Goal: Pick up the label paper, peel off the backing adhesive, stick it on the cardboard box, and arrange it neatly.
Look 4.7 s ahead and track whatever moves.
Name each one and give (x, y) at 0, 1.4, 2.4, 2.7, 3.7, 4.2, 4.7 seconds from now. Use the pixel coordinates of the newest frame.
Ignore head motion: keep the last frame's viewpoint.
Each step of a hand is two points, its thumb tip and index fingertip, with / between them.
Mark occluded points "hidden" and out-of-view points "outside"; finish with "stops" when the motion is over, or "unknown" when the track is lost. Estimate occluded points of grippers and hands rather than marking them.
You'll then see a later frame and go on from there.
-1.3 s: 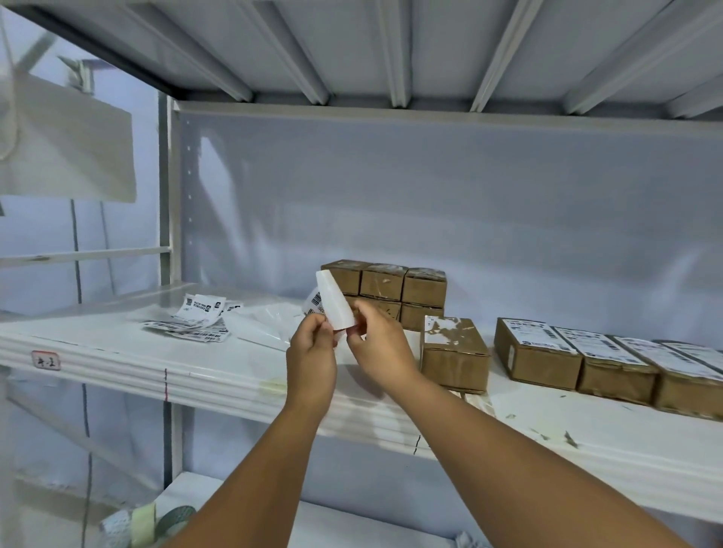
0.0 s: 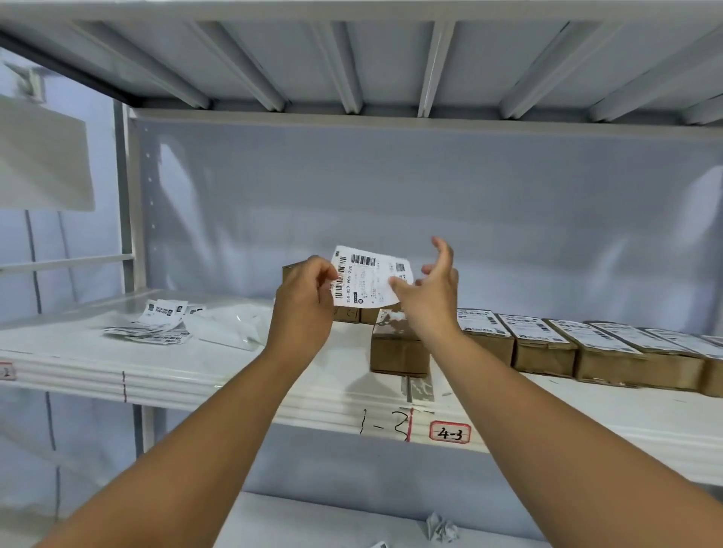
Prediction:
white shipping label: (371, 278) (412, 283) (406, 306) (404, 308) stops
left hand: (321, 278)/(334, 279) (395, 287)/(402, 293) (385, 326)/(395, 308) (381, 328)/(391, 309) (388, 330)/(392, 310) stops
right hand: (392, 276)/(428, 234) (412, 307)/(419, 267) (412, 317)/(413, 296) (406, 325)/(410, 298) (398, 327)/(411, 294) (399, 323)/(414, 289) (404, 325)/(401, 313)

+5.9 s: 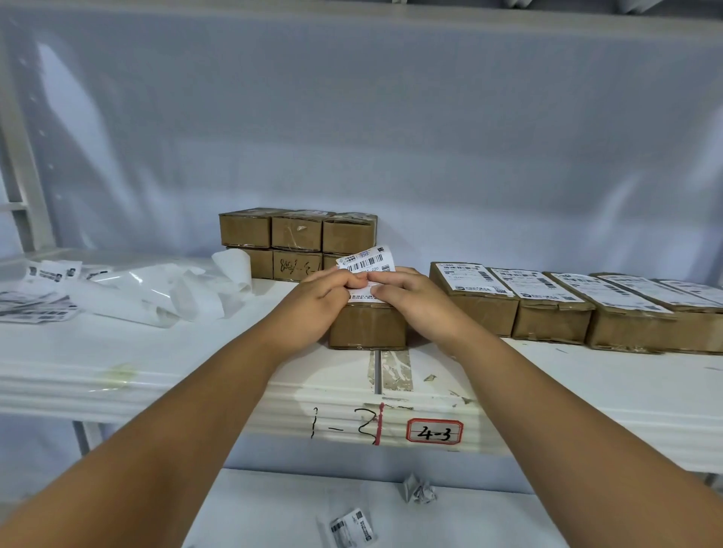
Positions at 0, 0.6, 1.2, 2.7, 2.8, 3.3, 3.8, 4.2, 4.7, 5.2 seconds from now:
white shipping label: (366, 272) (363, 282) (363, 285) (366, 298) (365, 295) (359, 298) (359, 293) (395, 281) (405, 270) (402, 271)
small cardboard box: (368, 318) (359, 326) (359, 324) (366, 331) (365, 329) (359, 329) (358, 324) (396, 307) (407, 293) (403, 296)
left hand: (347, 286)/(374, 285) (333, 287)/(358, 297) (341, 288)/(360, 297) (349, 288)/(359, 270) (348, 286)/(359, 275) (352, 312)/(355, 282) (367, 340)/(344, 279) (378, 316)/(373, 275) (389, 307)/(375, 260) (360, 294)/(367, 259)
right hand: (367, 285)/(360, 271) (393, 285)/(370, 266) (387, 276)/(392, 251) (390, 265)/(377, 265) (386, 265)/(370, 257) (371, 287)/(360, 282) (371, 340)/(380, 289) (433, 322)/(426, 300) (440, 302)/(435, 266) (429, 298)/(415, 266)

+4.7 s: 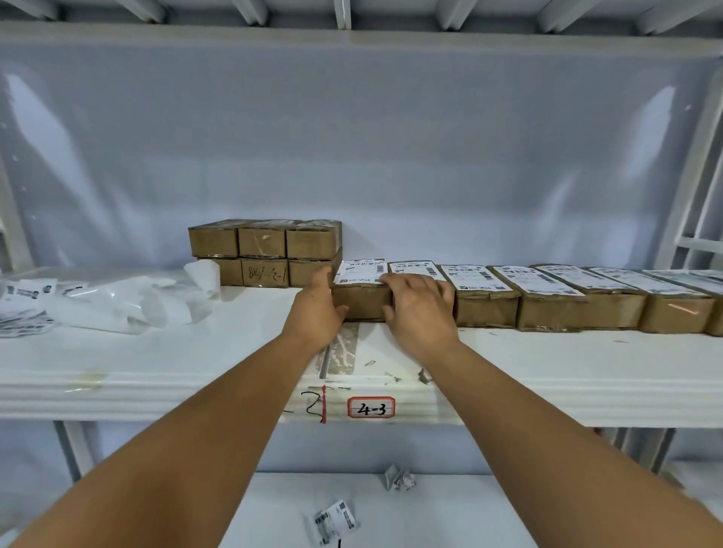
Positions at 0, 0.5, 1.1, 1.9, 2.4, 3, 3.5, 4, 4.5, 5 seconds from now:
small cardboard box: (314, 240) (314, 240) (308, 240) (332, 210) (270, 264) (266, 317) (274, 318) stops
left hand: (344, 305)/(330, 264) (315, 295)/(321, 263) (237, 296)/(249, 287) (238, 293)/(248, 283) (233, 262)/(258, 258) (239, 294)/(240, 294) (31, 335)/(44, 308) outside outside outside
right hand: (386, 298)/(382, 266) (374, 295)/(362, 268) (298, 246)/(289, 220) (308, 235)/(303, 205) (239, 281)/(249, 245) (243, 327)/(253, 294) (110, 329)/(88, 312) (11, 318)/outside outside outside

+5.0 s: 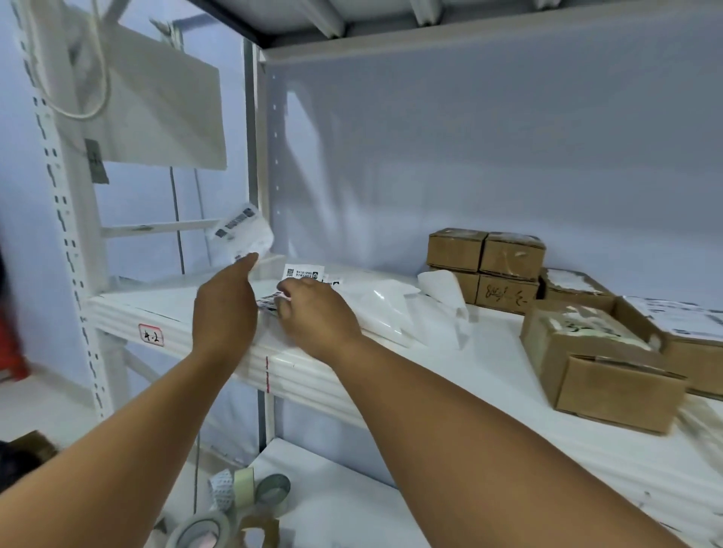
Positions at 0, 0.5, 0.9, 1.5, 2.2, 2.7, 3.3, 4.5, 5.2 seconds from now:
white shipping label: (241, 235) (435, 234) (609, 229) outside (709, 248) outside outside (701, 256) (648, 245)
white backing paper: hidden hidden hidden hidden hidden hidden hidden (586, 276) (470, 295)
left hand: (230, 279)/(246, 249) (414, 254)/(425, 237) (541, 284)/(555, 254) (645, 304)/(672, 270) (667, 299)/(648, 250) (706, 296)/(699, 243) (683, 286)/(716, 255) (495, 315)/(480, 303) (444, 323)/(422, 279)
right hand: (281, 293)/(282, 294) (456, 263)/(440, 249) (634, 253)/(666, 243) (717, 294)/(720, 291) (704, 298)/(698, 292) (720, 296)/(717, 290) (703, 300)/(709, 299) outside (704, 237)/(669, 272)

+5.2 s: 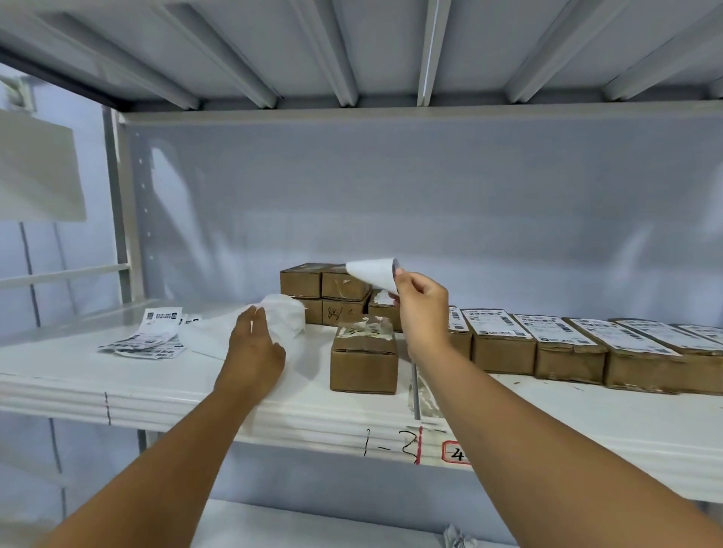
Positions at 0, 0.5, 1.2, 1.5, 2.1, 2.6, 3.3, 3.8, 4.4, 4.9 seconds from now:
white shipping label: (374, 273) (388, 294) (373, 299) (369, 311) (367, 296) (363, 306) (366, 312) stops
white backing paper: (279, 318) (257, 338) stops
left hand: (270, 341)/(256, 309) (287, 340)/(283, 316) (334, 275)/(349, 283) (338, 298)/(355, 298) (336, 322)/(343, 297) (340, 319)/(346, 307) (342, 329)/(355, 320) (344, 332)/(358, 321) (345, 330)/(359, 320) (350, 333)/(362, 322)
right hand: (399, 267)/(388, 289) (388, 316)/(382, 297) (390, 307)/(387, 295) (381, 301)/(380, 292) (380, 308)/(368, 303) (382, 318)/(363, 316) (383, 330)/(369, 322) (388, 334)/(370, 325) (385, 334)/(369, 320) (390, 334)/(370, 318)

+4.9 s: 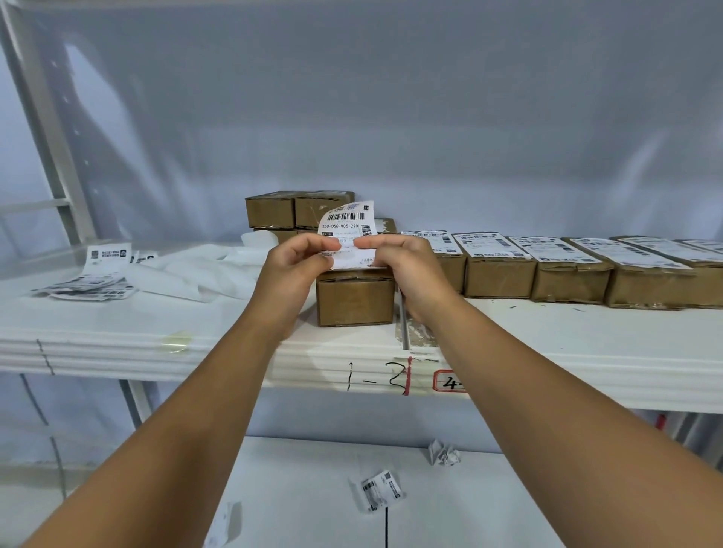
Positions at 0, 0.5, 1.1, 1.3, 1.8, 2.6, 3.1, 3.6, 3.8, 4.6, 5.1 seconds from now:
white shipping label: (349, 235) (351, 236) (352, 239) (351, 239) (349, 244) (348, 247) (347, 252) (337, 260) (335, 265) (339, 273) (340, 267)
left hand: (328, 260)/(340, 246) (322, 253)/(341, 249) (336, 267)/(349, 254) (342, 266)/(351, 255) (343, 267)/(358, 251) (355, 259)/(361, 243) (355, 258)/(360, 244) (322, 258)/(345, 250) (331, 267)/(349, 250) (325, 257)/(345, 254) (341, 274)/(361, 272)
right hand: (374, 259)/(350, 241) (377, 257)/(354, 245) (376, 263)/(351, 244) (371, 264)/(347, 247) (365, 266)/(341, 246) (355, 257)/(345, 249) (355, 259)/(346, 257) (346, 267)/(329, 257) (347, 266)/(330, 258) (361, 269)/(335, 262) (354, 271)/(342, 245)

